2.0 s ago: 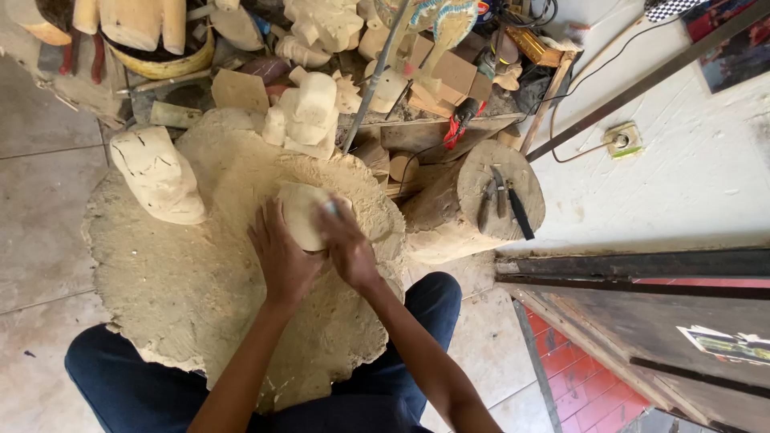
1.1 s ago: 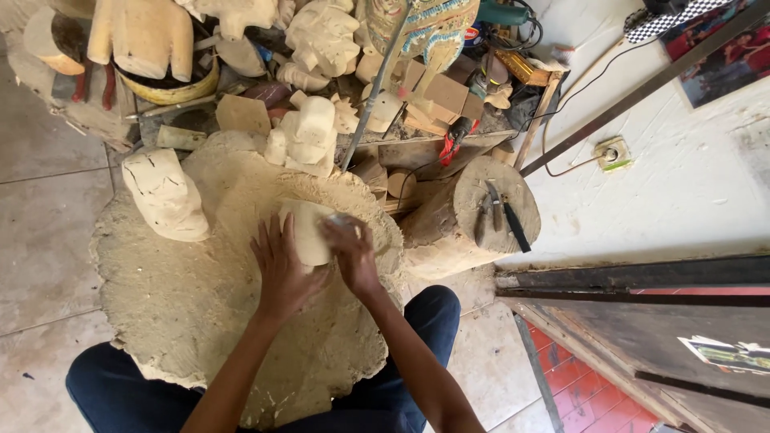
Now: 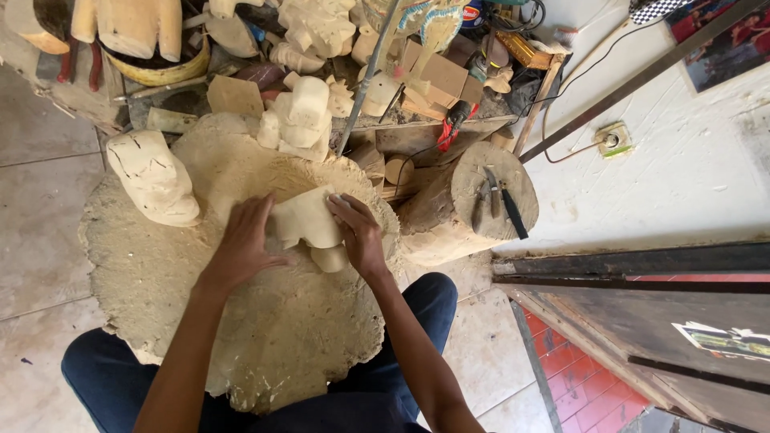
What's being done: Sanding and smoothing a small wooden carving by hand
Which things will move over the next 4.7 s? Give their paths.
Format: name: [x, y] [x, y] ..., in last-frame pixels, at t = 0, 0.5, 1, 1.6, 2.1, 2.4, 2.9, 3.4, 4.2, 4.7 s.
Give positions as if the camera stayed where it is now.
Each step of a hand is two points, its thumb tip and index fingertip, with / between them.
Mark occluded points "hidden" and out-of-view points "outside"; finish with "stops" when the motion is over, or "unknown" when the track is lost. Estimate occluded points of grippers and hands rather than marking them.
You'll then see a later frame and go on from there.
small pale wooden carving: [308, 224] [304, 222] [299, 222] [302, 223] [304, 222] [308, 218] [304, 213] [300, 213] stops
small folded piece of sandpaper: [321, 205] [321, 211] [312, 218] [314, 212] [315, 206] [315, 203] [316, 197] [311, 197] hidden hidden
left hand: [296, 272]/[276, 197] [306, 255]/[293, 200] [313, 246]/[295, 194] [323, 237]/[303, 189] [326, 238]/[301, 187] [332, 229]/[305, 182] [328, 225]/[301, 177] [319, 227]/[293, 176] stops
right hand: [336, 216]/[329, 202] [331, 227]/[321, 210] [318, 238]/[308, 222] [324, 228]/[313, 216] [324, 226]/[314, 214] [331, 212]/[321, 199] [326, 206]/[314, 195] [324, 205]/[311, 195] [315, 213]/[304, 202] [317, 216]/[305, 206]

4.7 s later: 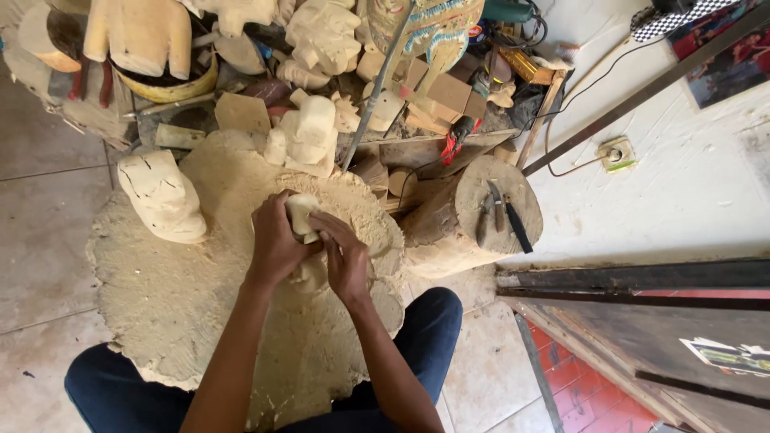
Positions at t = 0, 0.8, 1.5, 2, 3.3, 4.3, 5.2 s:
right hand: [322, 232]/[311, 222] [329, 229]/[318, 220] [328, 224]/[315, 213] [319, 228]/[308, 214] [321, 236]/[309, 228] [326, 222]/[314, 210] [345, 223]/[333, 216]

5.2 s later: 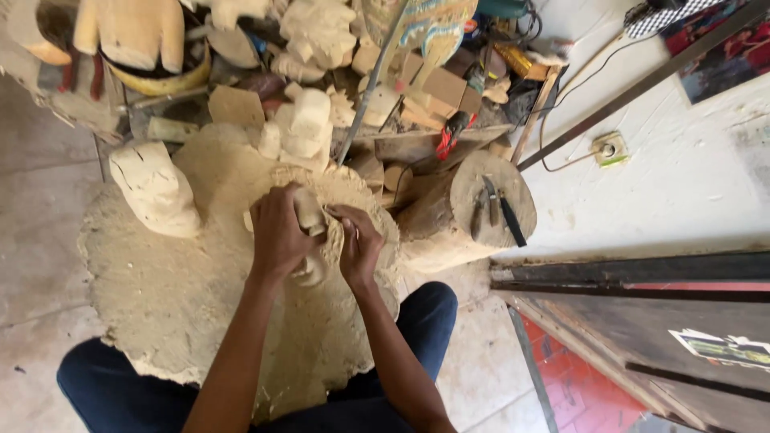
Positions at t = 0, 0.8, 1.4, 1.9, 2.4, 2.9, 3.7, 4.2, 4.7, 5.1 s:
small folded piece of sandpaper: [330, 213] [326, 216] [319, 213] [322, 217] [321, 214] [330, 208] [321, 210] [314, 213] [318, 202] [313, 205]
left hand: [329, 235]/[300, 188] [323, 236]/[311, 188] [327, 231]/[313, 186] [324, 225]/[308, 183] [320, 230]/[304, 186] [327, 242]/[303, 195] [309, 203]/[295, 196] [295, 199]/[283, 201] [297, 188]/[290, 191] [297, 192]/[292, 191]
right hand: [344, 215]/[332, 208] [329, 217]/[318, 210] [322, 222]/[315, 214] [326, 211]/[319, 200] [329, 215]/[319, 204] [336, 217]/[329, 209] [329, 223]/[319, 206] [319, 227]/[310, 207] [320, 214]/[318, 193] [312, 224]/[305, 206]

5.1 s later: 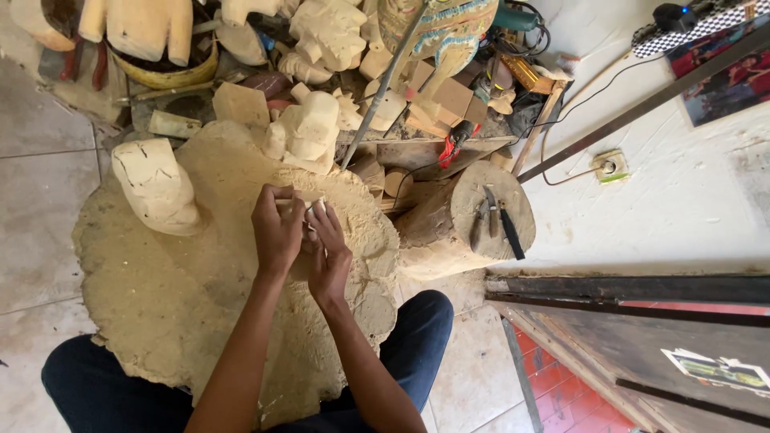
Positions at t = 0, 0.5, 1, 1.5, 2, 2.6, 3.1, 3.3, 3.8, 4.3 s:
small pale wooden carving: [303, 224] [308, 221] [296, 219] [307, 220] [313, 218] [318, 216] [317, 210] stops
small folded piece of sandpaper: [315, 212] [321, 206] [307, 202] [318, 206] [321, 216] [334, 208] [331, 200] stops
left hand: [300, 198]/[295, 196] [304, 192]/[298, 196] [285, 187]/[281, 192] [300, 188]/[297, 195] [306, 183]/[315, 197] [332, 231]/[318, 187] [325, 237]/[320, 188] [322, 235]/[314, 185] [327, 233]/[312, 185] [330, 234]/[312, 188]
right hand: [314, 231]/[308, 212] [321, 220]/[317, 201] [308, 220]/[301, 202] [323, 224]/[313, 208] [327, 232]/[317, 220] [340, 228]/[332, 213] [333, 223]/[324, 209] [333, 216]/[327, 201] [336, 216]/[328, 202] [331, 221]/[323, 202]

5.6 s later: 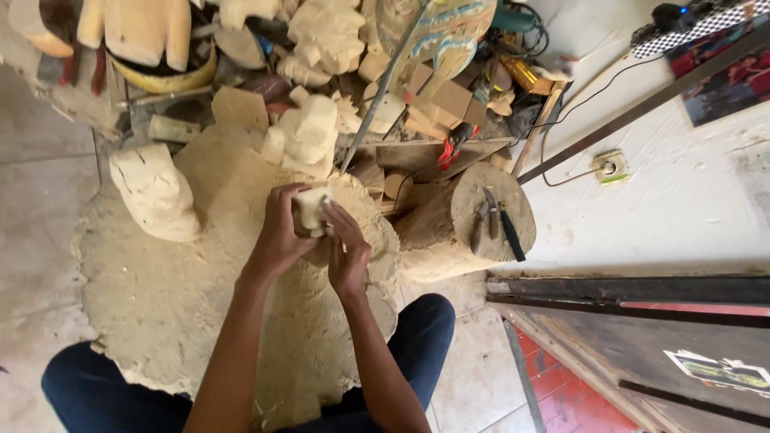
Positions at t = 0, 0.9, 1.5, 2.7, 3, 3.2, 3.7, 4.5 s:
right hand: [329, 225]/[322, 210] [329, 226]/[317, 214] [336, 220]/[327, 205] [332, 224]/[324, 209] [319, 230]/[309, 219] [326, 226]/[314, 213] [328, 230]/[314, 221] [337, 225]/[329, 207]

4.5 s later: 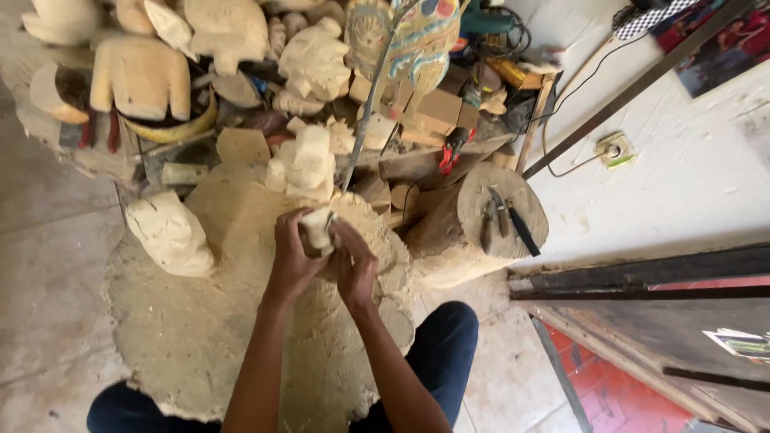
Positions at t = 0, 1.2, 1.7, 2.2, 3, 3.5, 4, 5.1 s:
small pale wooden carving: [316, 231] [317, 214] [317, 230] [318, 230] [314, 230] [313, 232] [322, 226] [319, 231]
small folded piece of sandpaper: [333, 224] [326, 221] [328, 221] [325, 230] [327, 219] [322, 228] [312, 230] [333, 220]
left hand: [336, 253]/[311, 213] [334, 226]/[309, 199] [335, 256]/[313, 212] stops
right hand: [341, 242]/[331, 225] [334, 230]/[330, 218] [334, 244]/[323, 229] [334, 247]/[322, 237] [336, 238]/[327, 225] [331, 249]/[321, 231] [319, 247]/[310, 233] [344, 238]/[335, 221]

